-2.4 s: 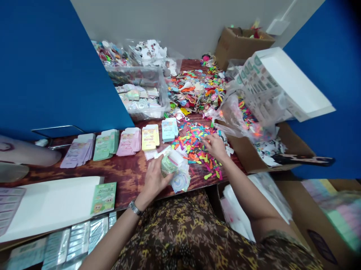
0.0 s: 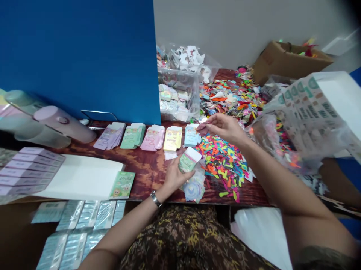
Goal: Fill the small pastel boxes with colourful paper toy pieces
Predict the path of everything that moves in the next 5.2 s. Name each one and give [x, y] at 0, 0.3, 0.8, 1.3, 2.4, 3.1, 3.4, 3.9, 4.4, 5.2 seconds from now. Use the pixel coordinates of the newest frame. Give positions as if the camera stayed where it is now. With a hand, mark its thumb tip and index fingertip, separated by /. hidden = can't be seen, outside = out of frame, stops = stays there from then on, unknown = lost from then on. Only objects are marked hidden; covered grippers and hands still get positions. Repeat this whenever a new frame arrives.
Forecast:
small green pastel box: [189, 160] [182, 166] [179, 166] [180, 167] [178, 172] [171, 178] [135, 185] [131, 191] stops
small green pastel box: [131, 136] [131, 136] [131, 136] [131, 136] [131, 136] [131, 136] [131, 136] [131, 136] [134, 133] [165, 155]
left hand: [193, 171]/[185, 155] [190, 173]/[182, 159] [185, 173]/[174, 154] [187, 174]/[176, 154] [186, 177]/[172, 154] [178, 182]/[167, 159] [149, 185]/[137, 170] [143, 137]/[126, 129] [141, 136]/[123, 126] [171, 164]/[159, 144]

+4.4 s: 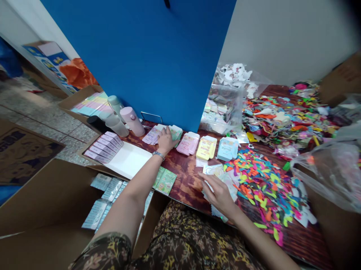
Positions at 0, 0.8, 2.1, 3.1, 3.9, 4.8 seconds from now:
small green pastel box: [175, 133] [208, 159] [222, 171] [222, 180] [210, 168] [223, 177]
pale blue swirl-print paper piece: [224, 206] [224, 206] [224, 206] hidden [224, 203] [234, 177]
left hand: [180, 137]/[168, 126] [206, 168]/[199, 146] [215, 181]/[212, 154] [213, 181]/[213, 158] [207, 178]/[199, 154] [209, 183]/[208, 168]
right hand: [204, 184]/[197, 175] [211, 166]/[209, 158] [222, 170]/[221, 158] [218, 180]/[220, 164] [226, 212]/[227, 194] [235, 180]/[229, 179]

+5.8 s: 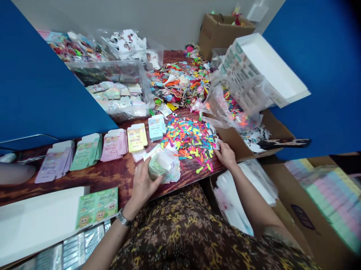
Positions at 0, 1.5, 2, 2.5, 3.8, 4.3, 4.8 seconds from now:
small green pastel box: [160, 164] [165, 161] [159, 158] [153, 160] [153, 157] [155, 159] [149, 153]
small pale picture card: hidden hidden hidden hidden [158, 113] [162, 111] [150, 138]
left hand: [161, 173]/[151, 157] [169, 168]/[158, 152] [162, 168]/[150, 151] [157, 170]/[145, 154] [157, 168]/[145, 152] [159, 169]/[147, 153] [157, 161]/[143, 148]
right hand: [215, 149]/[217, 142] [174, 155]/[172, 155] [173, 143]/[167, 140] [173, 115]/[174, 114] [158, 116]/[158, 115] [166, 120]/[164, 118] [151, 140]/[151, 138]

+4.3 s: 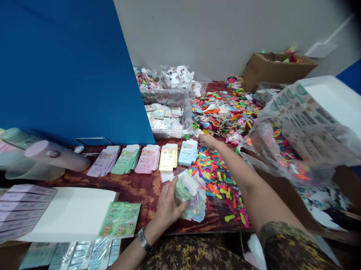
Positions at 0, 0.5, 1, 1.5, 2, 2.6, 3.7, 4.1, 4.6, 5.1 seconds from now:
small green pastel box: [186, 187] [182, 178] [180, 192] [177, 198] [175, 201] [125, 215] [133, 220] stops
small green pastel box: [126, 159] [126, 159] [126, 159] [126, 159] [126, 159] [126, 159] [126, 159] [137, 159] [166, 189] [170, 199]
small pale picture card: [197, 134] [187, 165] hidden hidden hidden hidden hidden hidden hidden hidden
left hand: [186, 199]/[178, 177] [186, 189]/[175, 170] [187, 202]/[175, 179] [184, 207]/[170, 183] [179, 209]/[164, 185] [144, 225]/[139, 203] [141, 163]/[121, 153] [145, 169]/[123, 154] [167, 199]/[157, 178] [174, 205]/[168, 185]
right hand: [199, 144]/[198, 141] [187, 167]/[187, 165] [187, 194]/[181, 190] [182, 196]/[178, 191] [180, 209]/[171, 194] [161, 219]/[154, 204] [167, 217]/[160, 208] [166, 203]/[159, 189] [166, 204]/[160, 194] [177, 190]/[172, 186]

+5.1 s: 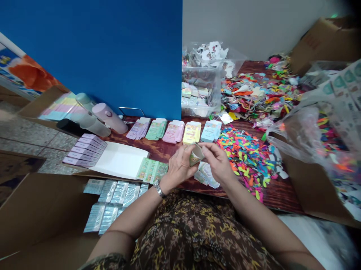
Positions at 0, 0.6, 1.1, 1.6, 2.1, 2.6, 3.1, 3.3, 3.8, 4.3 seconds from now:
small green pastel box: [196, 155] [192, 156] [198, 153] [193, 150] [199, 156] [215, 154] [213, 158] [214, 158] [219, 160] [225, 159]
pastel printed paper piece: [208, 175] hidden hidden [209, 169] [210, 151] hidden hidden hidden hidden hidden
left hand: [196, 164]/[195, 145] [196, 163]/[188, 139] [204, 165]/[191, 138] [197, 163]/[187, 141] [197, 164]/[191, 150] [206, 165]/[204, 150] [206, 168]/[203, 150] [207, 168]/[204, 151] [212, 171]/[209, 153] [214, 168]/[216, 150]
right hand: [204, 148]/[198, 146] [198, 161]/[193, 147] [205, 154]/[201, 148] [212, 166]/[212, 158] [212, 154]/[206, 152] [219, 164]/[213, 157] [273, 172]/[273, 167] [276, 170]/[276, 171] [252, 153]/[250, 153] [229, 161]/[226, 162]

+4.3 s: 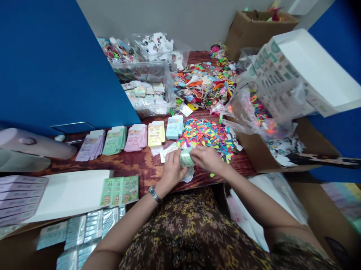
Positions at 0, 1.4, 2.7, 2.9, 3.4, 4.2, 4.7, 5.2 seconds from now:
small green pastel box: [186, 157] [174, 154] [166, 158] [166, 162] [164, 162] [165, 166] [162, 171] [161, 173]
small blue and yellow picture card: hidden [183, 109] [180, 154] [174, 158] [166, 162] hidden hidden hidden
left hand: [184, 166]/[180, 149] [175, 164]/[166, 146] [173, 166]/[160, 151] [171, 167]/[160, 153] [175, 171]/[153, 151] [174, 174]/[156, 155] [171, 177]/[152, 158] [168, 180]/[149, 159]
right hand: [192, 156]/[192, 158] [181, 107]/[185, 107] [193, 149]/[184, 147] [187, 154]/[178, 154] [177, 161]/[166, 159] [170, 164]/[165, 162] [168, 170]/[159, 160] [167, 171]/[161, 156]

